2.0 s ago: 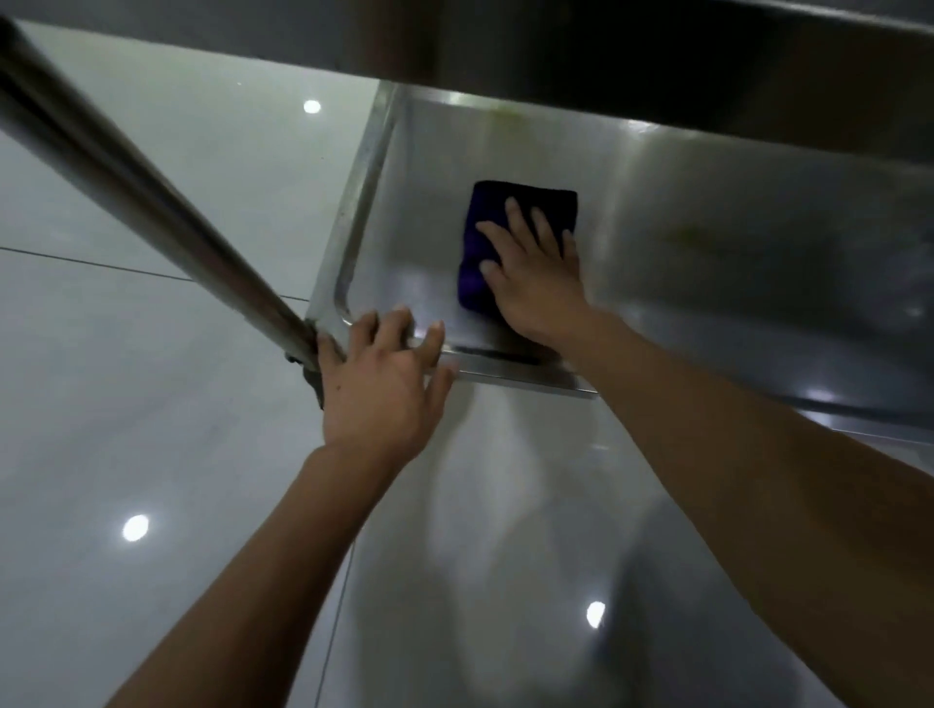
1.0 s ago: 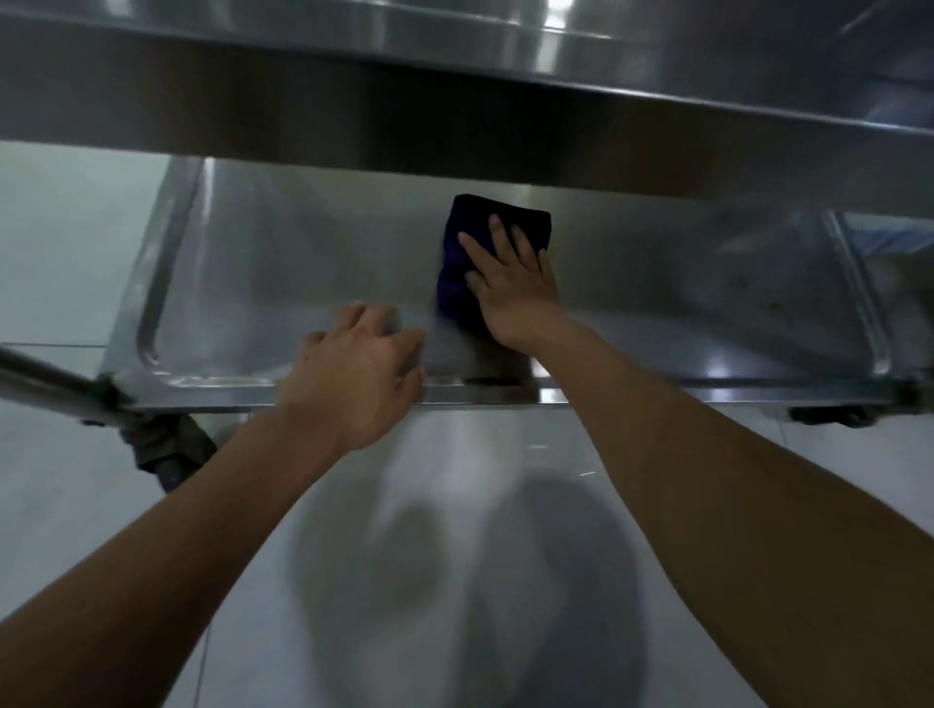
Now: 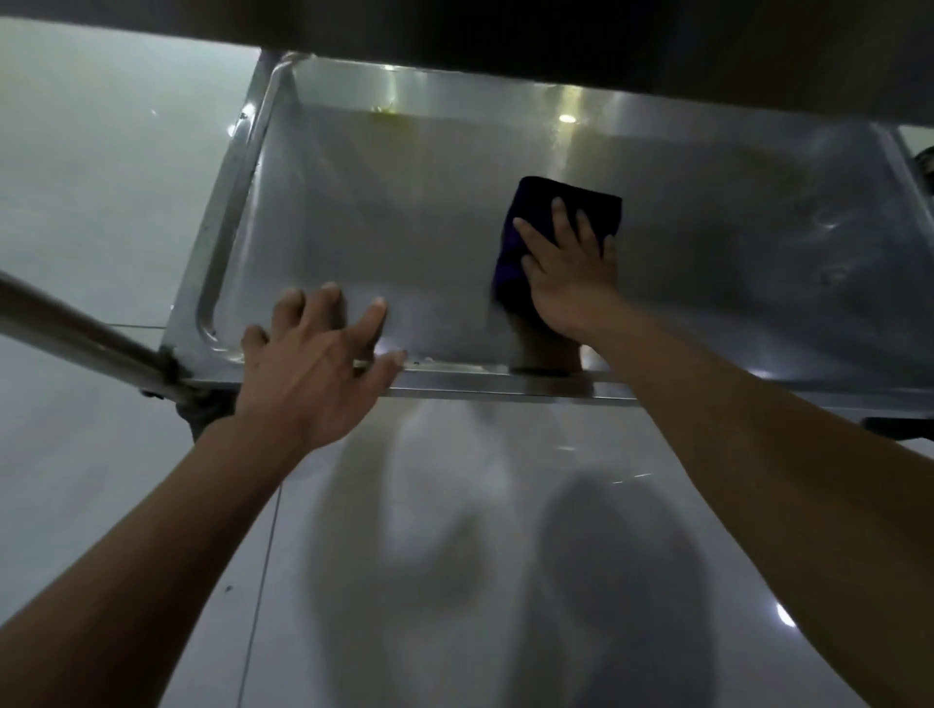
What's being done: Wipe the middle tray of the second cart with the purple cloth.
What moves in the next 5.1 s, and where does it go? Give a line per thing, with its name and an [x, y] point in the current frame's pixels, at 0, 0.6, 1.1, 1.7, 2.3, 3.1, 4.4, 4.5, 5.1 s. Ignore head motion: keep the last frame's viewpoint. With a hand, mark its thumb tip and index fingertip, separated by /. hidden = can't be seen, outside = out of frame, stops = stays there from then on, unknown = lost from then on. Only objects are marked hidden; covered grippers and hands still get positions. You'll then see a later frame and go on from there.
purple cloth: [556, 245] [555, 355] [718, 364] [724, 333] [720, 309] [718, 296] [864, 284] [793, 270] [649, 223]
left hand: [401, 355]/[379, 306] [439, 394]/[445, 366] [660, 445]/[656, 385] [659, 419]/[646, 355] [652, 390]/[645, 334] [661, 358]/[654, 324] [666, 316]/[648, 301] [666, 317]/[643, 295] [645, 338]/[617, 311]
right hand: [527, 254]/[521, 217] [537, 373]/[520, 323] [706, 380]/[689, 329] [713, 349]/[696, 302] [700, 329]/[690, 274] [702, 310]/[688, 263] [839, 289]/[837, 244] [767, 269]/[766, 224] [632, 235]/[617, 189]

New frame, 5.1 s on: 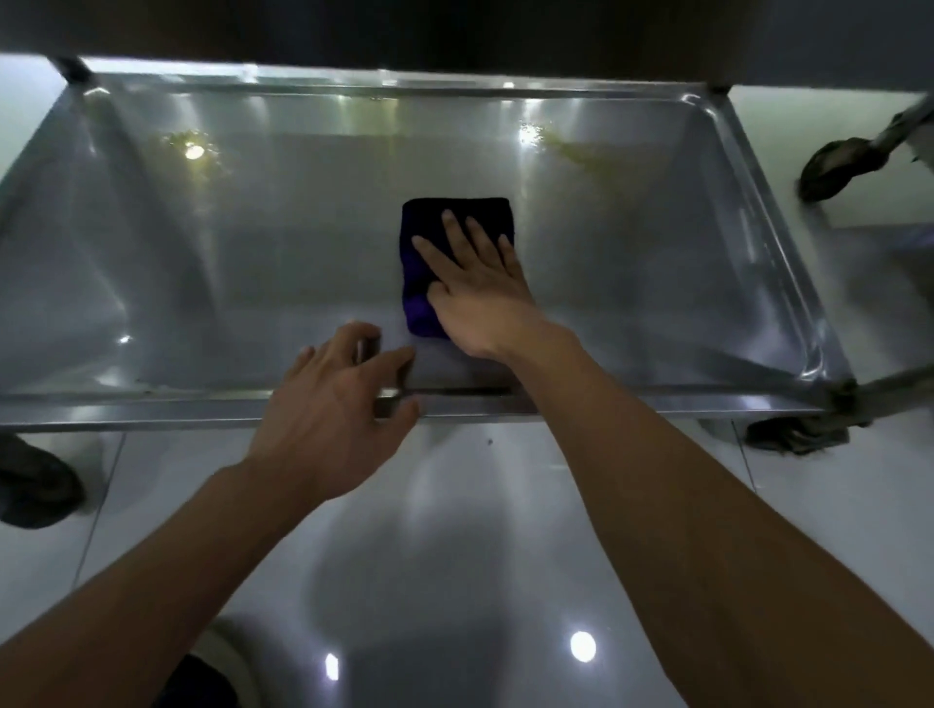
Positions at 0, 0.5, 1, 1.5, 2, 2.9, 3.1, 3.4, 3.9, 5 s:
purple cloth: [457, 264] [755, 272] [750, 271] [461, 243] [671, 276] [737, 388] [790, 383] [784, 383] [642, 388] hidden
left hand: [420, 404]/[406, 370] [529, 403]/[517, 373] [490, 376]/[484, 344] [433, 380]/[448, 338] [475, 454]/[497, 414] [466, 431]/[487, 411] [467, 431]/[490, 409] [472, 428]/[496, 404] [503, 429]/[519, 374] unknown
right hand: [434, 280]/[419, 231] [732, 279]/[731, 234] [721, 275]/[724, 233] [434, 260]/[416, 219] [645, 290]/[634, 243] [706, 433]/[712, 366] [765, 426]/[773, 358] [777, 440]/[775, 376] [640, 431]/[632, 365] unknown

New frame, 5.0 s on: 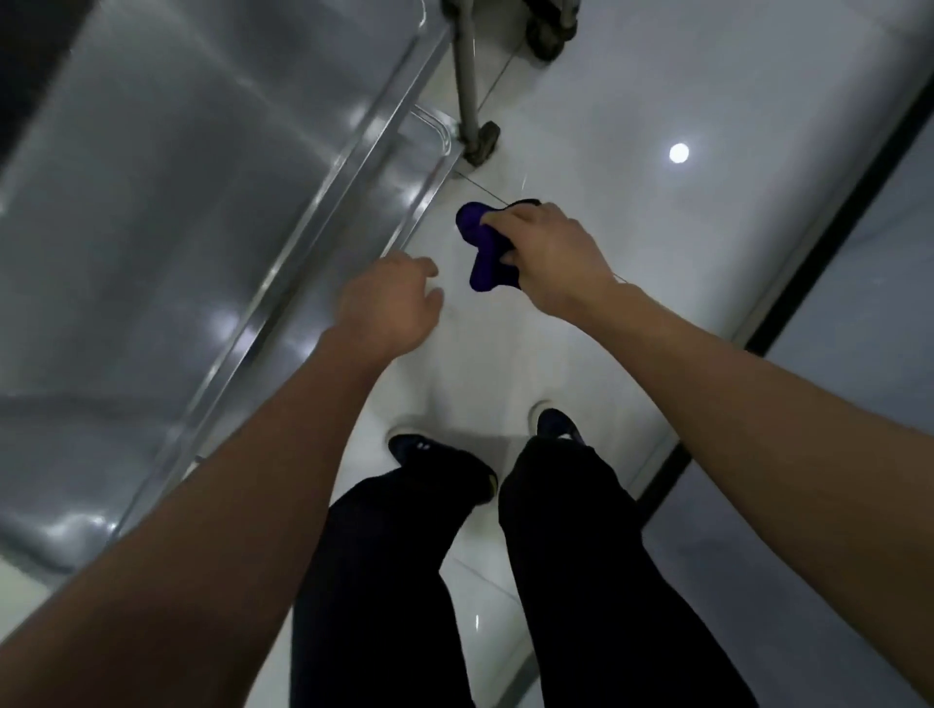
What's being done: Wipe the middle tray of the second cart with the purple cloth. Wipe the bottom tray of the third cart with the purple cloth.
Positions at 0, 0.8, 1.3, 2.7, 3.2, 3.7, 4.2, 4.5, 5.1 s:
purple cloth: [496, 244] outside outside outside outside outside outside outside outside
right hand: [510, 253]/[490, 217] outside outside outside outside outside outside outside outside

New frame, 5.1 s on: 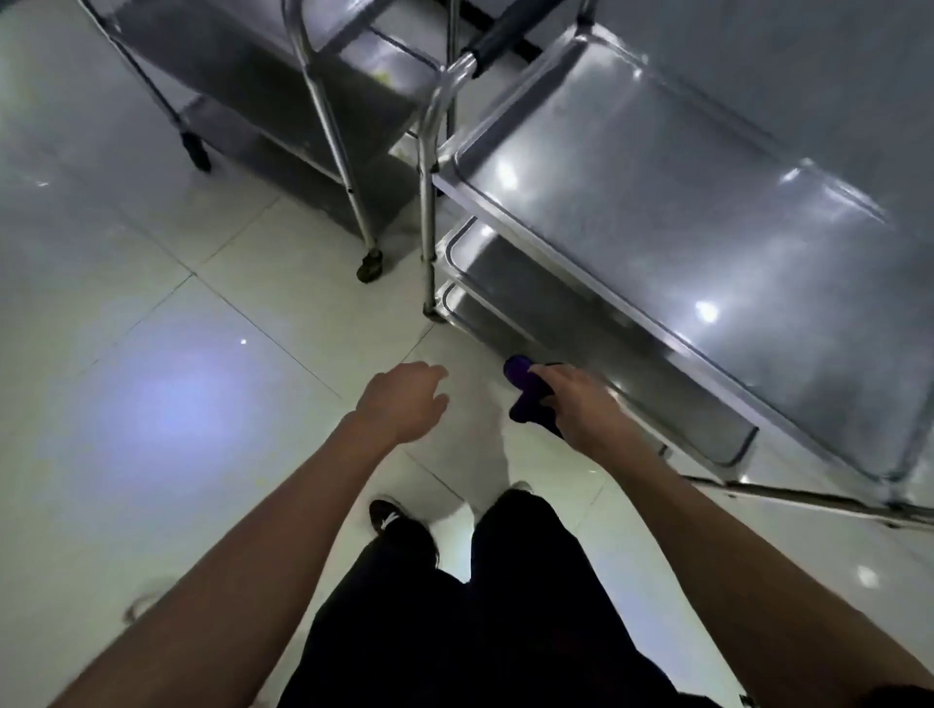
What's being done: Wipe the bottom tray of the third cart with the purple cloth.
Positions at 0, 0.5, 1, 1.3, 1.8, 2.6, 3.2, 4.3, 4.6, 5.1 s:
purple cloth: [534, 394] [493, 399] [448, 396] [460, 381] [510, 344] [505, 349] [492, 336] [460, 302] [485, 318] [546, 367]
left hand: [446, 391]/[444, 365] [431, 363]/[438, 349] [414, 358]/[425, 352] [418, 357]/[430, 350] [458, 339]/[470, 327] [444, 328]/[453, 319] [437, 328]/[448, 314] [429, 326]/[434, 317] [436, 327]/[434, 317] [488, 355]/[492, 345]
right hand: [547, 401]/[536, 371] [505, 406]/[504, 382] [455, 403]/[454, 391] [465, 385]/[469, 373] [510, 351]/[518, 338] [497, 348]/[508, 337] [482, 335]/[493, 322] [451, 301]/[456, 287] [475, 318]/[482, 303] [539, 364]/[548, 351]

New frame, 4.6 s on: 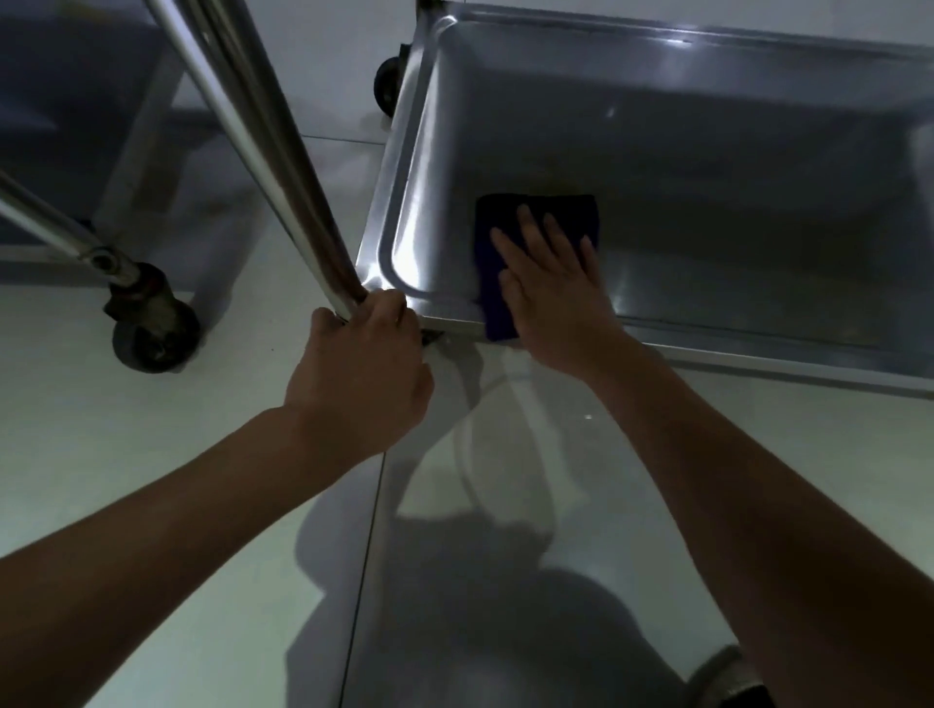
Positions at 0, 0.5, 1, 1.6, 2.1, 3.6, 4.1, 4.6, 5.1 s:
purple cloth: [536, 263] [789, 290] [806, 291] [514, 223] [457, 197] [687, 203] [450, 158] [666, 206] [795, 310]
left hand: [419, 365]/[390, 342] [618, 355]/[597, 323] [609, 369]/[604, 322] [446, 365]/[450, 302] [461, 369]/[453, 305] [471, 285]/[459, 258] [470, 274]/[463, 228] [527, 298]/[520, 277] [658, 352]/[643, 318]
right hand: [510, 275]/[500, 228] [768, 296]/[761, 247] [784, 290]/[772, 252] [488, 229]/[476, 192] [432, 208]/[415, 175] [671, 211]/[657, 170] [426, 169]/[403, 140] [642, 218]/[625, 182] [769, 328]/[749, 284]

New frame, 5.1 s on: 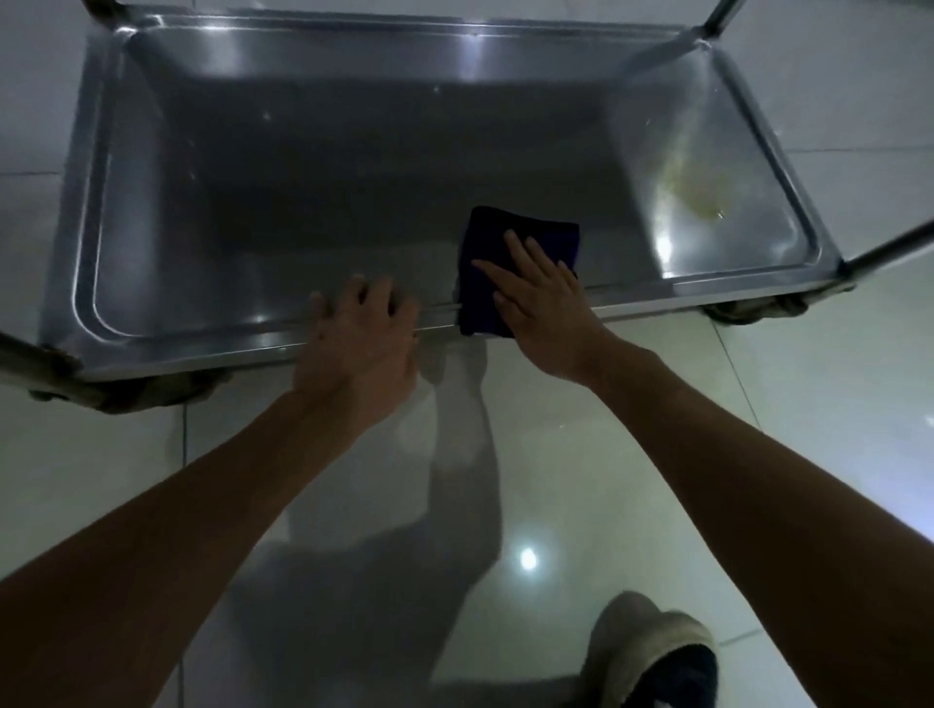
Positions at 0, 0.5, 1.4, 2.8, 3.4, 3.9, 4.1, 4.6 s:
purple cloth: [517, 272] [503, 287] [709, 250] [512, 224] [553, 240] [761, 208] [785, 209] [657, 200]
left hand: [409, 337]/[394, 307] [413, 330]/[400, 311] [626, 281]/[609, 265] [480, 296]/[460, 276] [489, 299]/[486, 297] [628, 274]/[625, 265] [630, 278]/[638, 261] [527, 271]/[505, 259]
right hand: [499, 293]/[479, 255] [482, 302]/[463, 275] [698, 263]/[680, 228] [484, 241]/[468, 198] [534, 253]/[514, 211] [741, 213]/[734, 179] [763, 214]/[760, 181] [632, 204]/[628, 166]

